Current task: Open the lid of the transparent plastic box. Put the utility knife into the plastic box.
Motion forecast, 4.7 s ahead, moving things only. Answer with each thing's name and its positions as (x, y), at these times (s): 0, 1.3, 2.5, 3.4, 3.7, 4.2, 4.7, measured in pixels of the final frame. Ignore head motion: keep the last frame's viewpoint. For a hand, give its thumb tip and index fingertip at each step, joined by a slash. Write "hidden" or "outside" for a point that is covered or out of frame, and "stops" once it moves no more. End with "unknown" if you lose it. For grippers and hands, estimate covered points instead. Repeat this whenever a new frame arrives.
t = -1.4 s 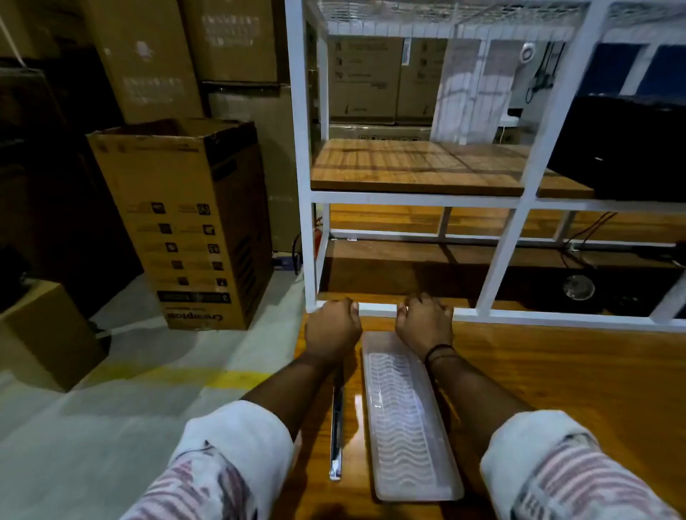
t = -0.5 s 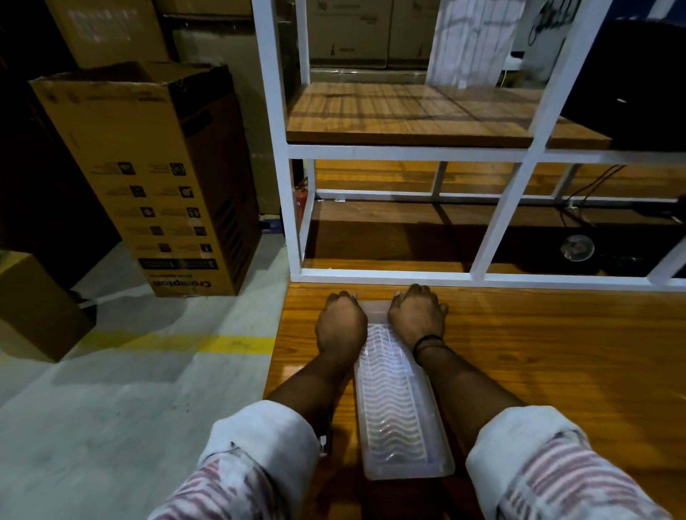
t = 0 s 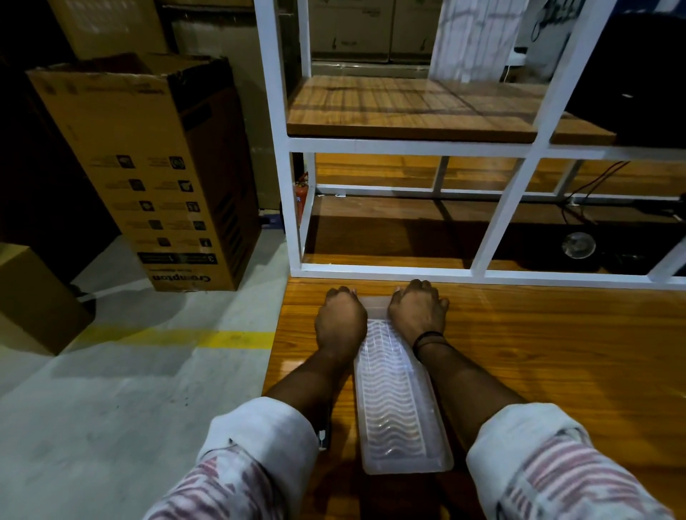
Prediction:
utility knife: (324, 436) (324, 436) (324, 436) (324, 436) (324, 436) (324, 436) (317, 404)
left hand: (351, 288)/(350, 298) (350, 288)/(350, 297) (344, 344)/(359, 350) (354, 356)/(367, 353) (355, 355)/(370, 356) (345, 362)/(344, 372) (334, 376)/(310, 375)
right hand: (399, 288)/(411, 290) (399, 286)/(413, 283) (354, 375)/(378, 345) (351, 379)/(382, 338) (426, 347)/(418, 327) (478, 373)/(472, 367) (467, 370)/(470, 357)

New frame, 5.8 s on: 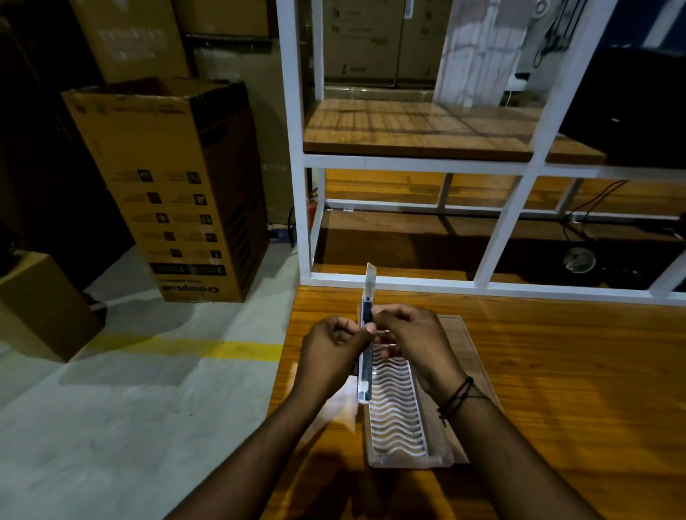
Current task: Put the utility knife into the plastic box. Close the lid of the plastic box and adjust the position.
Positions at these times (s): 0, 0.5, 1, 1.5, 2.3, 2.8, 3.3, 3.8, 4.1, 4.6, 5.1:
utility knife: (367, 335) (385, 297) (389, 299) (387, 310) (387, 316) (395, 336) (387, 363) (385, 369) stops
left hand: (372, 324)/(361, 334) (388, 376)/(382, 295) (394, 381)/(384, 290) (395, 378)/(384, 294) (391, 375)/(381, 291) (386, 386)/(388, 314) (371, 387)/(369, 340) (373, 388)/(373, 342) (373, 386)/(373, 343) (366, 391)/(372, 349) (367, 390)/(359, 343)
right hand: (376, 311)/(371, 313) (389, 281)/(388, 272) (393, 285)/(391, 268) (393, 305)/(393, 277) (394, 340)/(393, 300) (402, 365)/(399, 320) (371, 385)/(370, 364) (375, 392)/(381, 374) (372, 392)/(380, 375) (447, 384)/(483, 371) (457, 366)/(452, 361)

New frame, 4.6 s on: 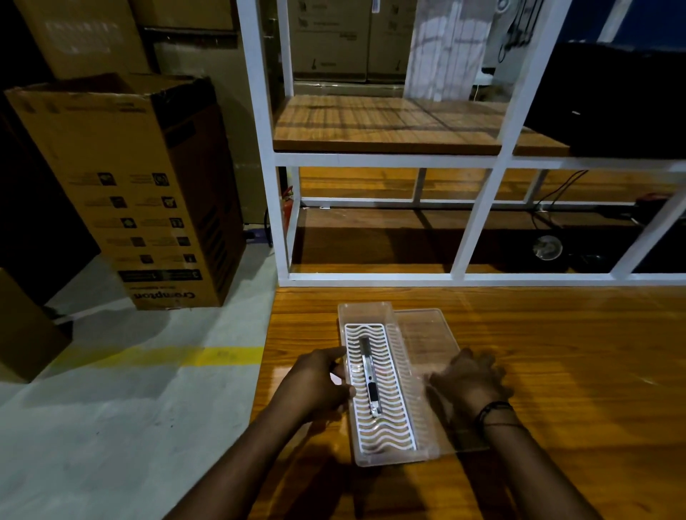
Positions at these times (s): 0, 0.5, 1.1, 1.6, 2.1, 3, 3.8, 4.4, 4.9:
transparent plastic box with hinged lid: (381, 382) (382, 382) (380, 382) (377, 381) (377, 381) (380, 381) (377, 380) (371, 370) (371, 370)
left hand: (349, 391)/(353, 348) (350, 390)/(340, 342) (351, 388)/(344, 341) (341, 368)/(346, 349) (343, 372)/(350, 353) (330, 358)/(343, 304) (346, 415)/(352, 337) (335, 415)/(352, 335) (337, 431)/(348, 335)
right hand: (429, 377)/(463, 361) (437, 358)/(432, 354) (372, 347)/(383, 323) (350, 379)/(382, 339) (355, 375)/(384, 337) (357, 335)/(380, 301) (378, 358)/(378, 334) (378, 360)/(380, 355) (409, 445)/(375, 364)

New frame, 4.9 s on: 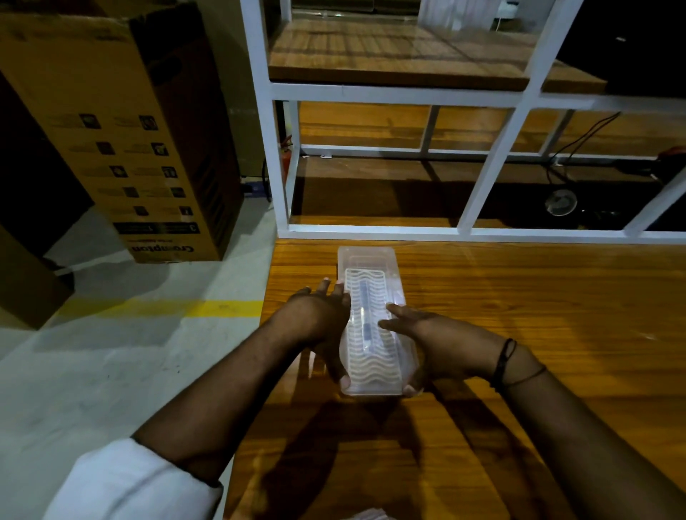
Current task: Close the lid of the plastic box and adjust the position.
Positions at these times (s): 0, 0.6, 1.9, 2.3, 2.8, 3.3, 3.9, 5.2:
left hand: (338, 378)/(350, 286) (327, 347)/(346, 281) (346, 349)/(360, 269) (350, 331)/(356, 273) (340, 251)/(337, 256) (339, 254)/(339, 261) (338, 296)/(339, 302) (345, 372)/(336, 373)
right hand: (409, 391)/(377, 315) (378, 334)/(379, 305) (367, 300)/(384, 268) (381, 289)/(385, 270) (389, 247)/(390, 259) (386, 251)/(387, 263) (392, 294)/(395, 313) (400, 376)/(410, 382)

